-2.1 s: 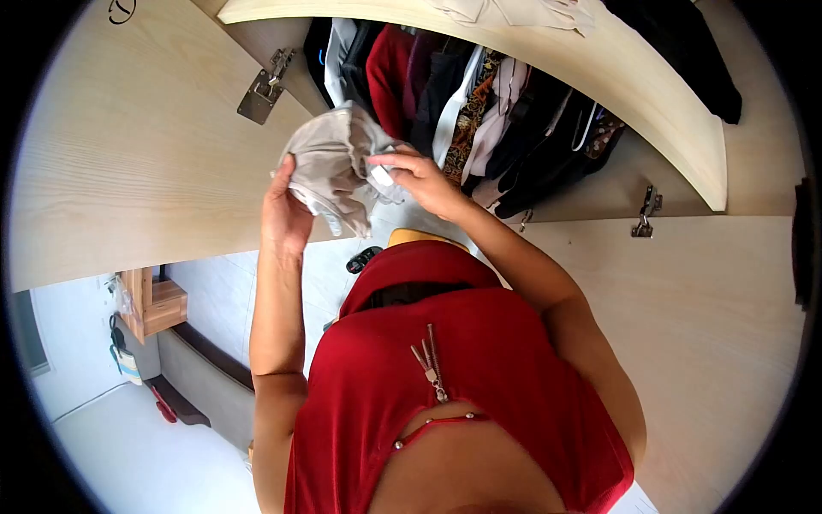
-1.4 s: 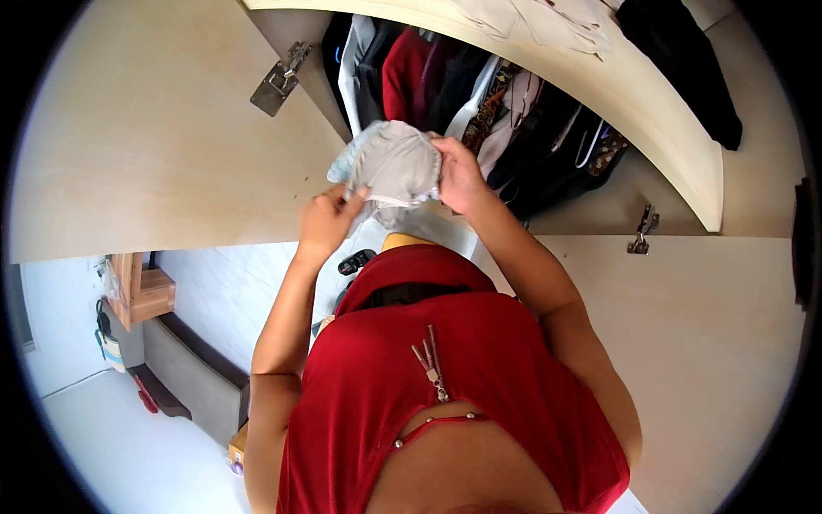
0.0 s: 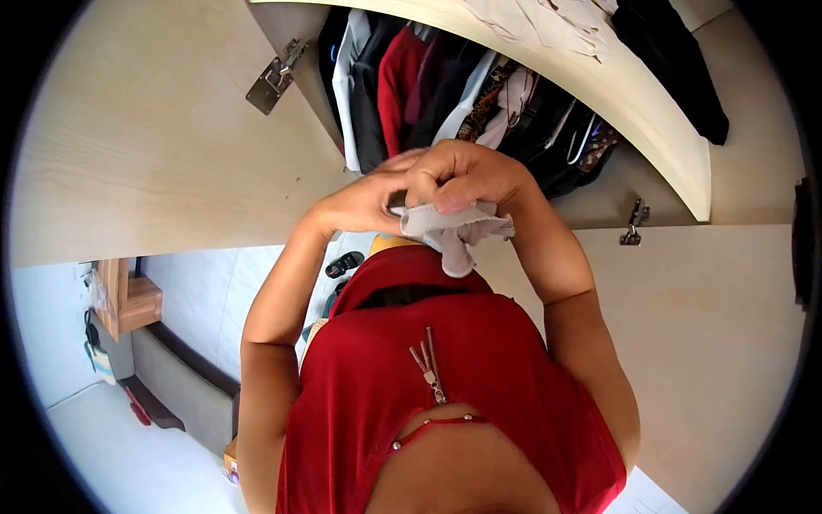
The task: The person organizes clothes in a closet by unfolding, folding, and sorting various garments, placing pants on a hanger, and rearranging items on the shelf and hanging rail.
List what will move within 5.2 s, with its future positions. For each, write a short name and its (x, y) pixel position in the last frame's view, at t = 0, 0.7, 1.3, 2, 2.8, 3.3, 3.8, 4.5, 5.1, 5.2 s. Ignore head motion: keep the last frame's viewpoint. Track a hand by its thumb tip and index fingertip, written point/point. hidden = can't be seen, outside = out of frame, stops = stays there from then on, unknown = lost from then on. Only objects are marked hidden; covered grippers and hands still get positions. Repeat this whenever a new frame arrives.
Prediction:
light blue lace bra: (452, 229) (419, 198) (479, 204) (483, 206) (538, 190) (616, 178) (567, 135) (606, 142) stops
beige bra: (529, 23) (529, 23) (529, 23) (529, 23) (529, 23) (529, 23) (529, 23) (558, 21) (491, 242) (474, 224)
left hand: (410, 235)/(433, 185) (390, 182)/(389, 170) (433, 207)/(433, 180) (437, 213)/(442, 194) (472, 175)/(472, 158) (447, 184)/(454, 183) (407, 175)/(417, 175) outside (481, 220)/(489, 219) (465, 183)/(476, 176)
right hand: (441, 216)/(455, 204) (457, 175)/(441, 159) (480, 179)/(472, 164) (452, 223)/(458, 164) (513, 193)/(496, 180) (598, 177)/(593, 162) (586, 117)/(597, 112) (534, 152)/(548, 131) (588, 140)/(527, 103) (538, 135)/(481, 114)

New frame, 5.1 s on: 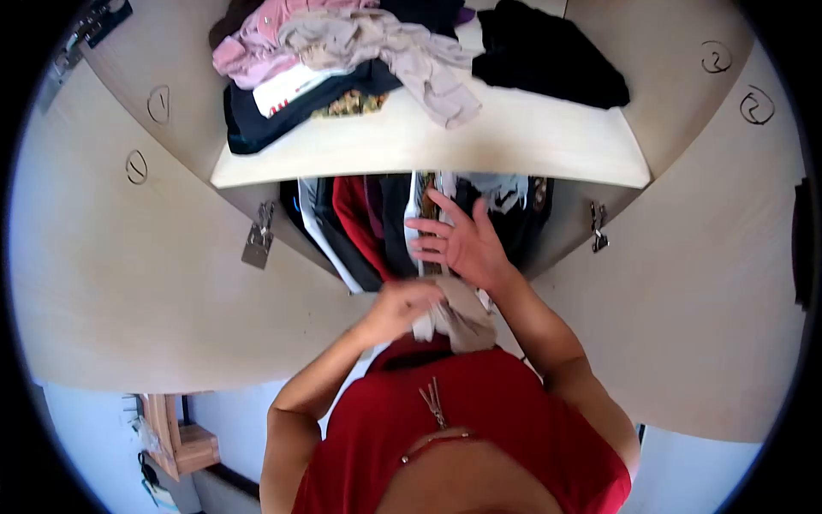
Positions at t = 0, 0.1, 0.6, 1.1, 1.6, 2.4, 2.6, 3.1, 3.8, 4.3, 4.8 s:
beige bra: (456, 312) (434, 305) (373, 282) (458, 230) (478, 190) (483, 183) (480, 182) (489, 174) stops
pale pinkish-beige top: (372, 45) (372, 45) (372, 45) (372, 45) (372, 45) (372, 45) (372, 45) (373, 44) (408, 184) (333, 288) (301, 271)
left hand: (432, 301)/(438, 297) (406, 279)/(412, 271) (333, 233)/(335, 222) (355, 268)/(361, 263) (358, 280)/(363, 274) (352, 272)/(358, 269) (349, 215)/(355, 209) (318, 42)/(303, 16) (370, 284)/(370, 249) (272, 312)/(278, 304) (227, 296)/(243, 282)
right hand: (483, 198)/(429, 195) (441, 218)/(401, 220) (389, 296)/(381, 274) (491, 226)/(489, 198) (518, 136)/(516, 128) (482, 145)/(488, 126) (485, 158)/(486, 139) (441, 268)/(432, 250) (438, 207)/(424, 192) (373, 245)/(376, 271) (377, 200)/(368, 220)

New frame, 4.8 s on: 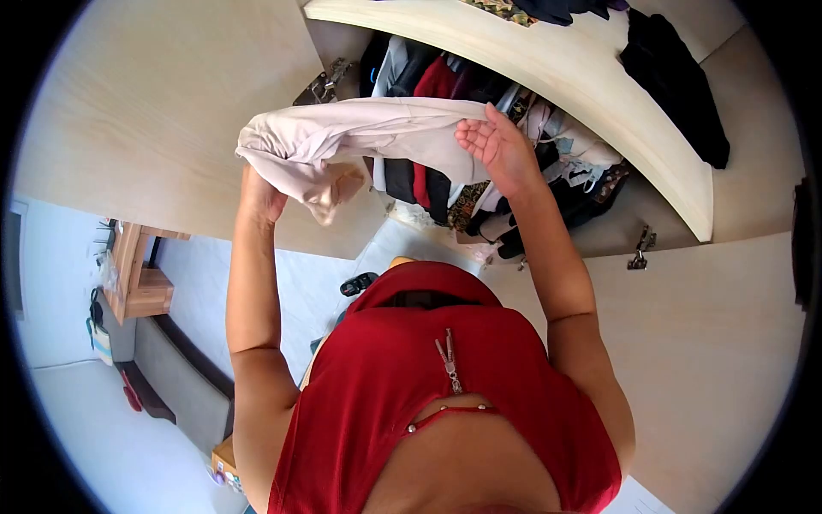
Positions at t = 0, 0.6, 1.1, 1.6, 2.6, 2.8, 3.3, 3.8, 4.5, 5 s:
pale pinkish-beige top: (353, 141) (383, 186) (414, 183) (408, 183) (425, 187) (426, 178) (389, 186) (389, 233) (366, 247) (392, 267)
left hand: (270, 129)/(295, 122) (371, 126)/(386, 127) (361, 163)/(387, 175) (343, 144)/(359, 145) (362, 169)/(364, 168) (351, 167)/(356, 171) (290, 178)/(300, 174) (342, 271)/(350, 268) (296, 257)/(296, 244) (341, 321)/(346, 321)
right hand: (491, 105)/(468, 119) (398, 210)/(389, 185) (437, 147)/(408, 147) (448, 153)/(438, 150) (490, 131)/(462, 140) (489, 133)/(466, 139) (478, 136)/(469, 140) (427, 179)/(425, 179) (425, 209)/(423, 196) (451, 265)/(447, 262)

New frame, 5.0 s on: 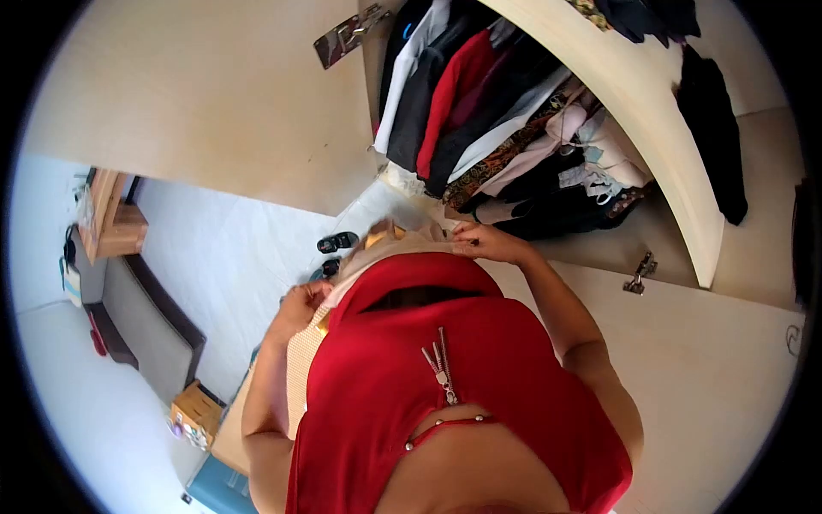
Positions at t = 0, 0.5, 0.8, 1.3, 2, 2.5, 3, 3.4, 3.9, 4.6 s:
pale pinkish-beige top: (392, 244) (417, 224) (434, 199) (462, 190) (487, 183) (447, 242) (481, 218) (676, 203) hidden (732, 141)
left hand: (326, 294)/(332, 295) (344, 257)/(342, 265) (397, 194)/(397, 200) (445, 186)/(442, 139) (418, 230)/(416, 193) (417, 239)/(429, 216) (441, 172)/(452, 156) (472, 97)/(477, 88) outside outside
right hand: (455, 252)/(450, 247) (453, 209)/(448, 217) (448, 172)/(431, 167) (463, 171)/(453, 150) (538, 176)/(520, 139) (451, 236)/(438, 200) (485, 222)/(475, 188) (685, 246)/(677, 206) unknown

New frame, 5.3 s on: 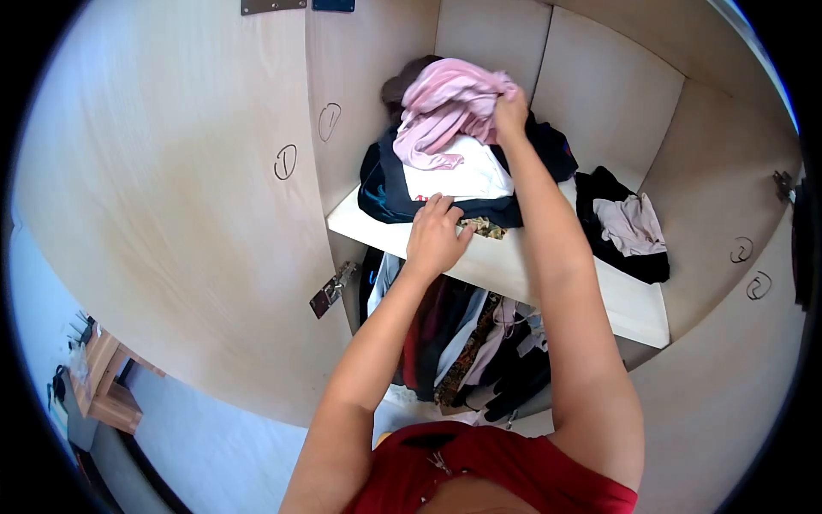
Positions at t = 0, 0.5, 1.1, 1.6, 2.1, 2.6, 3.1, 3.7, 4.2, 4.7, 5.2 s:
pink velvet garment: (450, 105) (552, 135) (529, 252) (520, 303) (448, 356) (408, 388) (394, 383) (385, 367) (377, 380) (367, 387) (353, 376)
left hand: (470, 227)/(458, 215) (470, 228)/(459, 215) (468, 227)/(458, 206) (472, 259)/(467, 228) (419, 343)/(429, 332) (308, 354)/(321, 346) (296, 382)/(307, 379) (378, 411)/(359, 388) (339, 384)/(340, 376) (315, 376)/(314, 363) (312, 345)/(314, 332)
right hand: (503, 97)/(505, 86) (624, 118)/(610, 99) (551, 274)/(542, 257) (513, 386)/(499, 367) (461, 403)/(443, 397) (475, 349)/(464, 341) (425, 338)/(413, 336) (390, 327)/(376, 334) (398, 348)/(391, 343) (402, 351)/(402, 354) (404, 353)/(403, 357)

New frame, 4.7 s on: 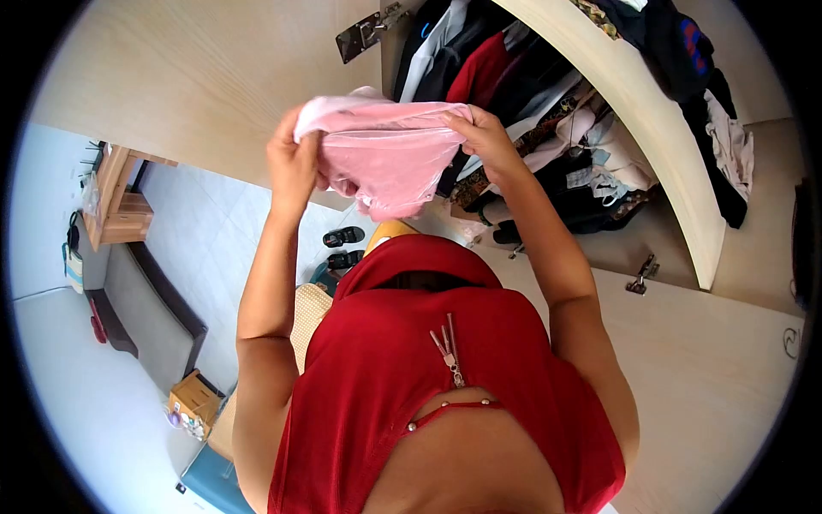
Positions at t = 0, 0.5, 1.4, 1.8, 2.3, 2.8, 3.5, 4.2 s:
pink velvet garment: (385, 152) (370, 130) (372, 90) (359, 83) (375, 165) (359, 188) (368, 183) (361, 213)
left hand: (317, 125)/(320, 108) (319, 73)/(326, 56) (373, 188)/(358, 173) (386, 174)/(377, 166) (277, 154)/(281, 140) (352, 158)/(355, 138) (288, 208)/(275, 194) (285, 231)/(281, 220)
right hand: (446, 115)/(444, 120) (447, 119)/(444, 125) (409, 13)/(369, 5) (501, 21)/outside (491, 122)/(472, 118) (376, 172)/(373, 161) (422, 134)/(397, 120) (426, 157)/(418, 150)

